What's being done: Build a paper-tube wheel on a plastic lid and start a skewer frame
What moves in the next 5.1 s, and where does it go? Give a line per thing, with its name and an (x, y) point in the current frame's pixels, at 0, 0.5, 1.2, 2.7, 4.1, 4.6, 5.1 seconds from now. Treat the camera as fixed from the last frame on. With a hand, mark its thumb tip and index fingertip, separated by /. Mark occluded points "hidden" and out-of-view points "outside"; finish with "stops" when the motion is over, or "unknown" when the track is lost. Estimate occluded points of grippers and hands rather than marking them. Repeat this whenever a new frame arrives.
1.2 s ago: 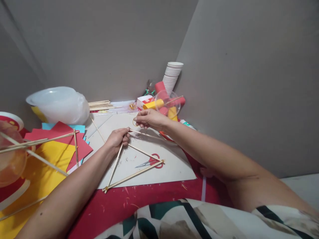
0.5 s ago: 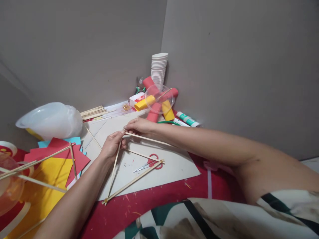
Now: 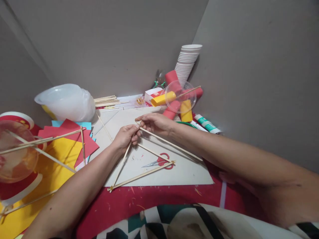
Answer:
single wooden skewer: (170, 144) (167, 147) (161, 146) (160, 155) (151, 160) (150, 166) (144, 167)
left hand: (144, 124)/(140, 132) (142, 123)/(142, 128) (145, 126)/(142, 133) (144, 128)/(146, 128) (144, 129)/(142, 121) (147, 137)/(146, 124) (145, 133)/(141, 128)
right hand: (141, 120)/(137, 120) (142, 123)/(137, 121) (148, 130)/(146, 131) (140, 134)/(147, 137) (134, 126)/(142, 129) (137, 131)/(141, 131) (137, 130)/(140, 129)

